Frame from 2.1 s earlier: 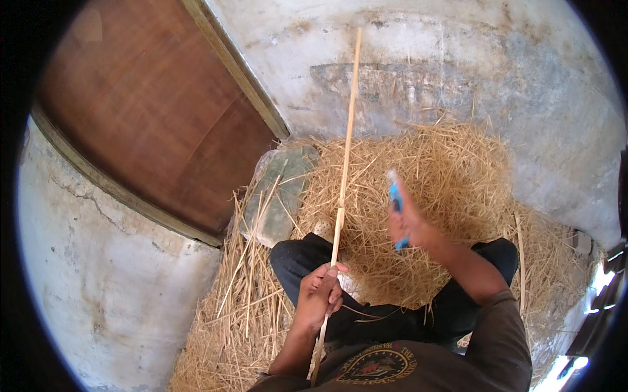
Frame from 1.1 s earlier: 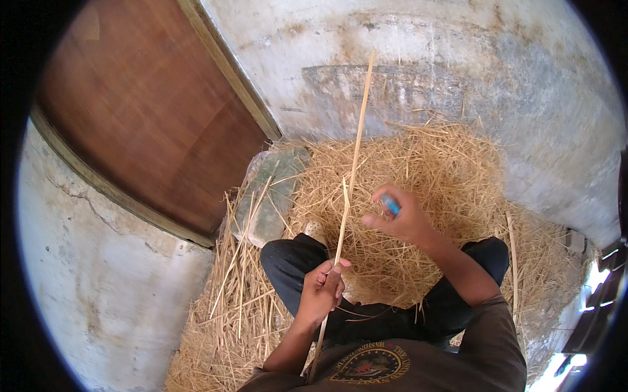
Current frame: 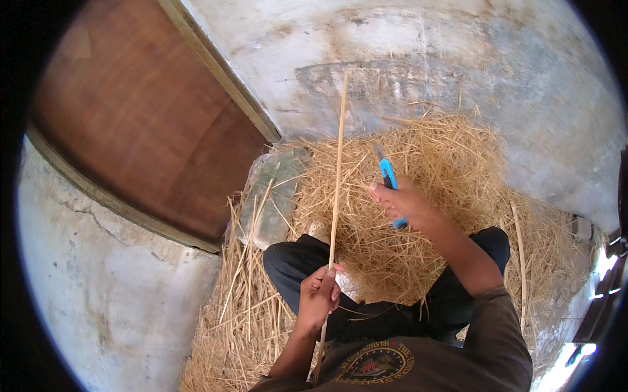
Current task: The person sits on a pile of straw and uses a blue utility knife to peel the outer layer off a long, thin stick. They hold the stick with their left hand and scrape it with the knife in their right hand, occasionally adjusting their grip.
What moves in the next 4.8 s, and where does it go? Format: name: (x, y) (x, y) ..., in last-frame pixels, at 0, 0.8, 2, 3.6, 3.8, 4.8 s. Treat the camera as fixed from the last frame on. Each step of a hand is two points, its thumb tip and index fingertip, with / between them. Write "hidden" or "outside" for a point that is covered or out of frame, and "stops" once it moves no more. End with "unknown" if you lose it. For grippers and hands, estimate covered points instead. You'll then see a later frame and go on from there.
long thin bamboo stick: (336, 211) (344, 216) (317, 213) (380, 206) (378, 205) (367, 217)
blue utility knife: (390, 181) (360, 223) (452, 147) (395, 200) (388, 231) (378, 234)
left hand: (332, 270)/(343, 270) (342, 275)/(349, 264) (319, 278)/(323, 269) (370, 252)/(377, 245) (369, 252)/(377, 244) (362, 261)/(372, 260)
right hand: (372, 189)/(380, 200) (349, 239)/(377, 218) (440, 145)/(459, 162) (379, 207)/(394, 211) (376, 245)/(404, 229) (367, 240)/(398, 232)

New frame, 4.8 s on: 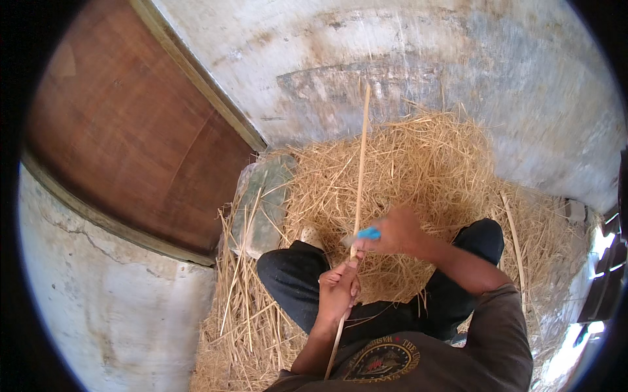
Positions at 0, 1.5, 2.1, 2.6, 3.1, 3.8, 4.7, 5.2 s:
long thin bamboo stick: (357, 218) (355, 222) (354, 222) (357, 224) (364, 220) (357, 225) (361, 222) (386, 238)
blue utility knife: (369, 234) (374, 227) (372, 235) (382, 207) (402, 173) (380, 212) (374, 214) (426, 129)
left hand: (355, 262)/(366, 260) (352, 267)/(363, 262) (355, 271)/(359, 259) (355, 273)/(358, 261) (351, 276)/(363, 270) (351, 274)/(359, 265) (352, 284)/(360, 273) (356, 321)/(366, 313)
right hand: (359, 240)/(389, 230) (361, 242)/(388, 230) (361, 250)/(387, 235) (364, 225)/(392, 218) (385, 180)/(407, 188) (362, 240)/(391, 230) (364, 223)/(394, 212) (414, 126)/(438, 141)

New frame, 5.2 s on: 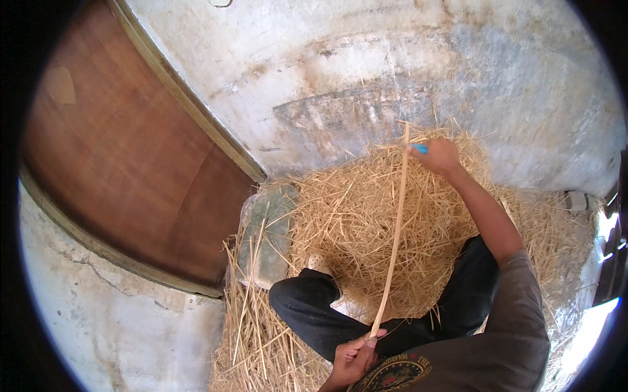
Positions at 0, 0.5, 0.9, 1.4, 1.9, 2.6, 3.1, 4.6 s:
long thin bamboo stick: (392, 260) (347, 237) (355, 232) (354, 235) (363, 242) (410, 269) (351, 240) (396, 264)
blue utility knife: (420, 149) (374, 251) (369, 268) (369, 249) (382, 214) (455, 127) (369, 270) (422, 154)
left hand: (371, 341)/(380, 332) (343, 301)/(357, 296) (349, 295)/(363, 289) (352, 294)/(363, 289) (358, 304)/(370, 298) (367, 364)/(371, 358) (344, 299)/(361, 293) (370, 350)/(382, 344)
right hand: (408, 147)/(433, 159) (369, 256)/(393, 245) (363, 277)/(387, 255) (361, 265)/(387, 242) (372, 228)/(399, 213) (439, 123)/(455, 140) (364, 282)/(388, 262) (406, 155)/(429, 169)

